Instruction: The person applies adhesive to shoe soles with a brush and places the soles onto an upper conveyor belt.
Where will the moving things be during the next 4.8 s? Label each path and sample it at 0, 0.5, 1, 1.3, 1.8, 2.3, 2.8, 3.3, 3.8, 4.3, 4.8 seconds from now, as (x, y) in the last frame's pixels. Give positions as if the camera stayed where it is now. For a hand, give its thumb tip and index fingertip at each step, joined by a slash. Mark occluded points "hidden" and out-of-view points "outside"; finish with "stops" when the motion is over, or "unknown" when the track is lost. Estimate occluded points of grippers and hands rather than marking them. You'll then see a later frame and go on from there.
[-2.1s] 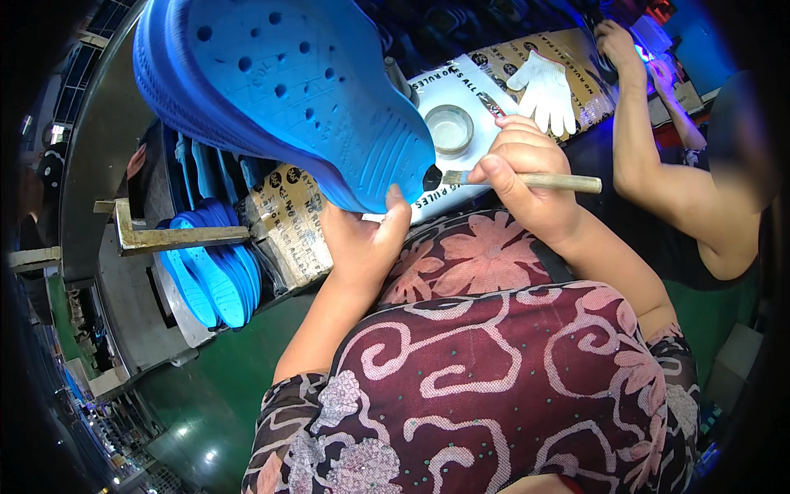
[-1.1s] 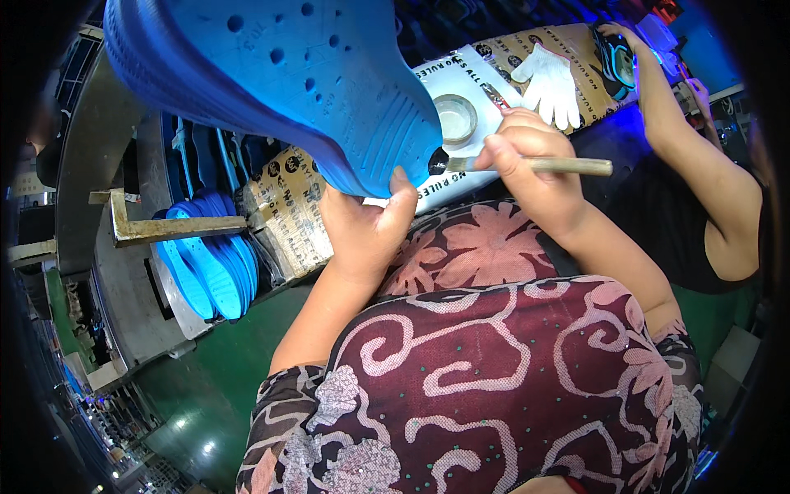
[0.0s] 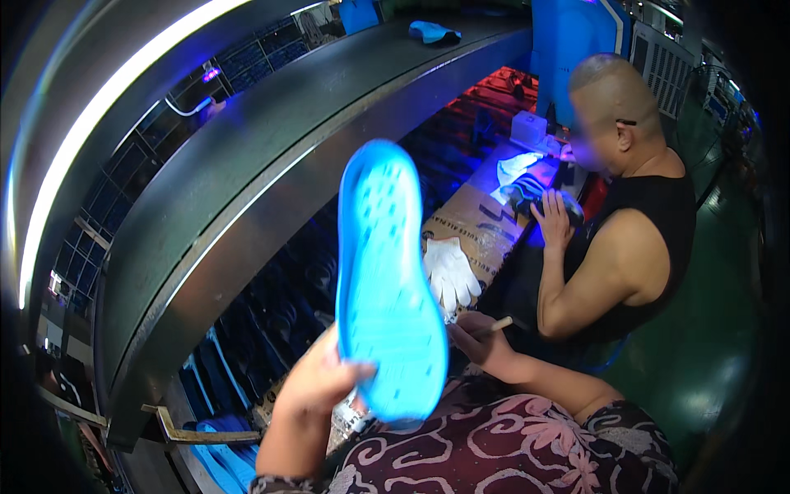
wooden-handled glue brush: (484, 331) (493, 320) (436, 332) (431, 322) (332, 375) (274, 431) (300, 431) (329, 401) (355, 323) (462, 322) (487, 333)
small bunch of blue soles: (389, 284) (389, 33) stops
stack of blue soles: (212, 467) (212, 467) (212, 467) (212, 467) (212, 467) (222, 471) outside (275, 468) (251, 416) (259, 431) (259, 431)
stack of blue soles: (237, 454) (237, 454) (237, 454) (237, 454) (237, 454) (237, 454) (268, 466) (307, 428) (313, 398) stops
left hand: (370, 349)/(377, 303) (411, 160)/(425, 160) (292, 436)/(292, 427) (254, 487)/(256, 490) (215, 476)/(212, 480) (241, 474)/(242, 468) outside (339, 476)/(314, 469) (285, 436)/(258, 430) (315, 432)/(283, 418) (302, 428)/(290, 427)
right hand: (449, 330)/(450, 342) (476, 309)/(473, 326) (418, 328)/(417, 343) (416, 315)/(419, 331) (316, 378)/(322, 383) (273, 453)/(281, 429) (311, 453)/(298, 424) (336, 426)/(333, 397) (339, 336)/(341, 339) (462, 301)/(440, 325) (487, 322)/(470, 337)

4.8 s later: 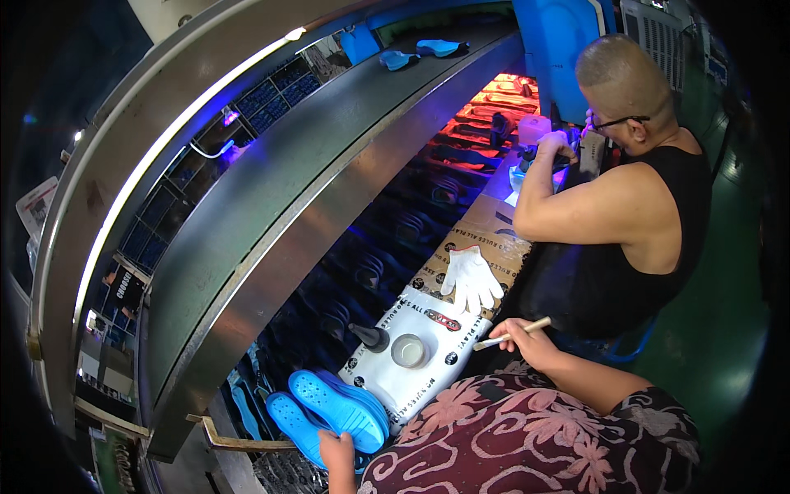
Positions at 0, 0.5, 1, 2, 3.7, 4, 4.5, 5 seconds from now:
wooden-handled glue brush: (511, 333) hidden hidden hidden (425, 330) (415, 334) (426, 324) (407, 368)
small bunch of blue soles: (337, 409) (320, 375) (455, 70) (406, 65) hidden hidden hidden hidden
small bunch of blue soles: hidden hidden hidden hidden (313, 411) (312, 409) (308, 384) (297, 362)
left hand: (342, 437)/(331, 437) (283, 415)/(280, 392) (428, 72)/(436, 72) (393, 75)/(392, 76) (355, 430)/(343, 422) (358, 427)/(345, 421) (357, 405)/(344, 400) (361, 391)/(341, 382)
right hand: (509, 322)/(495, 338) (598, 367)/(600, 368) (616, 378)/(621, 385) (618, 415)/(625, 421) (406, 333)/(415, 340) (401, 339)/(416, 344) (410, 323)/(416, 332) (385, 372)/(393, 373)

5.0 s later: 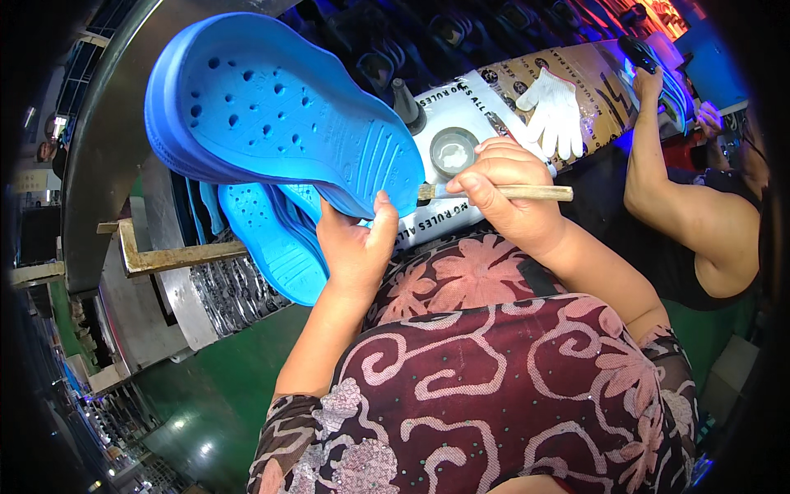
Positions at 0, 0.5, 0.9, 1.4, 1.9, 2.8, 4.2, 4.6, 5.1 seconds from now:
wooden-handled glue brush: (496, 191) (491, 200) (495, 206) (506, 208) (502, 208) (596, 199) (530, 168) (486, 144) (505, 136)
small bunch of blue soles: (286, 117) (282, 118) (274, 124) (257, 141) (258, 139) (422, 54) hidden hidden hidden
left hand: (382, 194)/(351, 168) (390, 205)/(360, 177) (391, 206)/(364, 182) (392, 205)/(373, 184) (395, 204)/(380, 186) (469, 189)/(422, 99) (279, 274)/(274, 269) (287, 292)/(293, 271) (315, 278)/(315, 253)
right hand: (459, 181)/(460, 187) (458, 189)/(467, 193) (462, 197)/(469, 199) (471, 200)/(476, 206) (473, 194)/(477, 203) (578, 176)/(572, 187) (517, 153)/(504, 168) (470, 139)/(472, 146) (490, 119)/(483, 137)

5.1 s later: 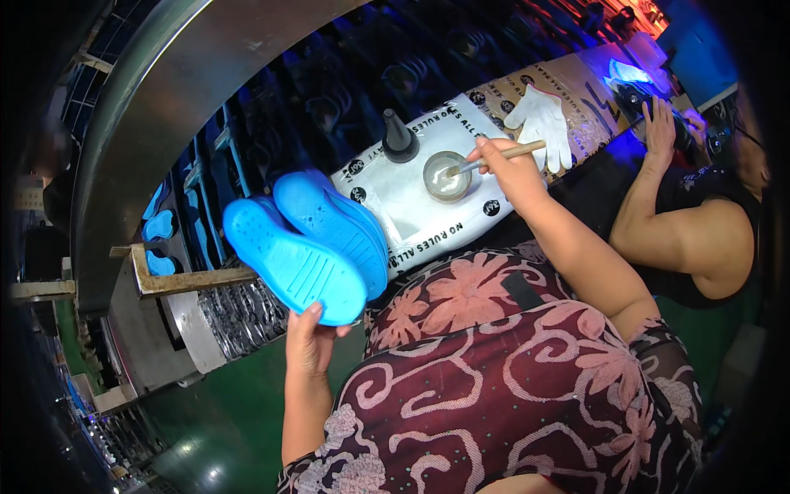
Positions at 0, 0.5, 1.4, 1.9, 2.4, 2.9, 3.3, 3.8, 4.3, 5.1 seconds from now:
wooden-handled glue brush: (494, 157) (496, 226) (501, 232) (503, 237) (510, 231) (562, 198) (583, 193) (580, 187) (523, 192) (531, 200)
small bunch of blue soles: (295, 261) (306, 155) (300, 158) (286, 163) (280, 173) (274, 116) (620, 2) hidden hidden hidden
left hand: (320, 300)/(319, 277) (384, 234)/(360, 213) (393, 241)/(374, 217) (399, 241)/(386, 223) (403, 244)/(390, 230) (348, 226)/(308, 180) (642, 22)/(610, 5) (574, 73)/(563, 53) (337, 260)/(310, 236) (325, 261)/(332, 249)
right hand: (479, 142)/(473, 160) (466, 215)/(466, 221) (464, 224)/(471, 227) (468, 227)/(477, 233) (473, 218)/(480, 230) (527, 179)/(522, 199) (572, 172)/(562, 188) (574, 167)/(560, 183) (507, 181)/(497, 199) (519, 176)/(510, 200)

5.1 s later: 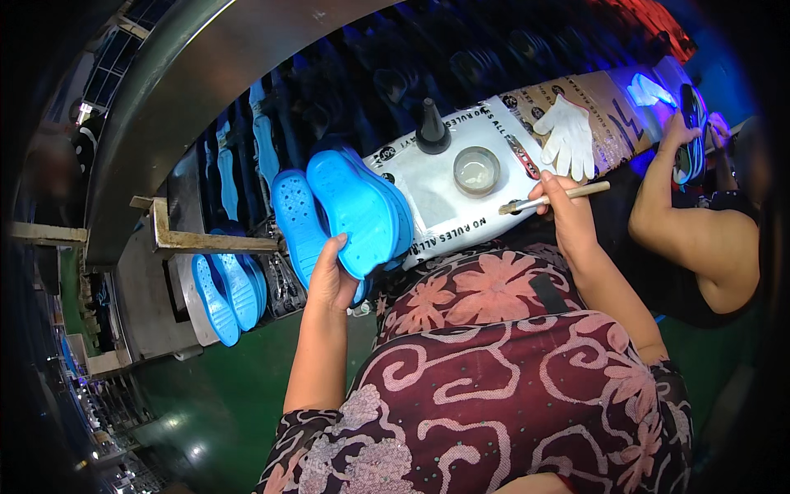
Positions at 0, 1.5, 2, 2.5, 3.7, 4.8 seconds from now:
wooden-handled glue brush: (554, 198) (524, 226) (519, 238) (522, 232) (623, 224) (551, 199)
small bunch of blue soles: (354, 211) (355, 132) (349, 138) (328, 143) (662, 108) hidden
left hand: (347, 237)/(355, 228) (426, 225)/(376, 184) (427, 226)/(383, 190) (423, 221)/(359, 200) (635, 157)/(597, 94) (299, 276)/(283, 265)
right hand: (545, 173)/(534, 196) (488, 217)/(497, 221) (489, 225)/(500, 231) (486, 227)/(494, 230) (586, 192)/(578, 206) (538, 182)/(526, 198)

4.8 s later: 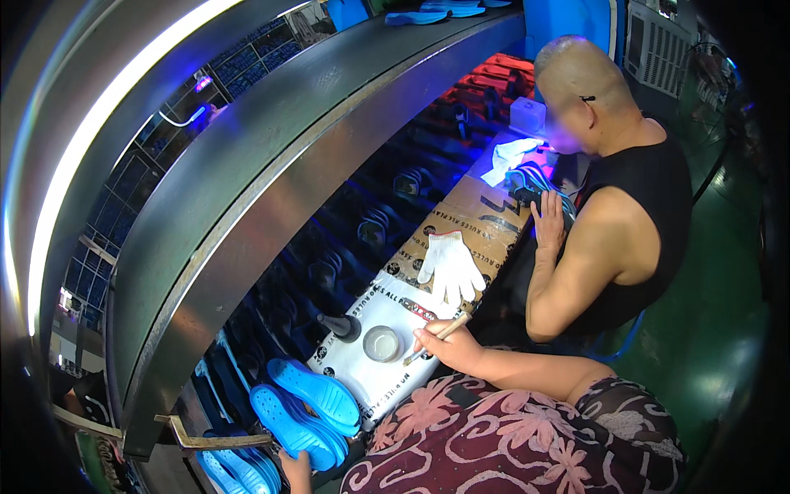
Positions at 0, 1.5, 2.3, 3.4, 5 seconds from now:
wooden-handled glue brush: (437, 338) (406, 317) (397, 368) (396, 378) (487, 312)
small bunch of blue soles: (293, 426) (270, 391) (266, 357) (252, 369) (425, 19)
left hand: (299, 452)/(285, 447) (324, 416)/(313, 408) (339, 395)/(322, 386) (343, 394)/(331, 385) (397, 40)/(403, 52)
right hand: (418, 334)/(419, 347) (392, 308)/(391, 322) (370, 369)/(380, 373) (369, 382)/(380, 381) (466, 308)/(468, 319)

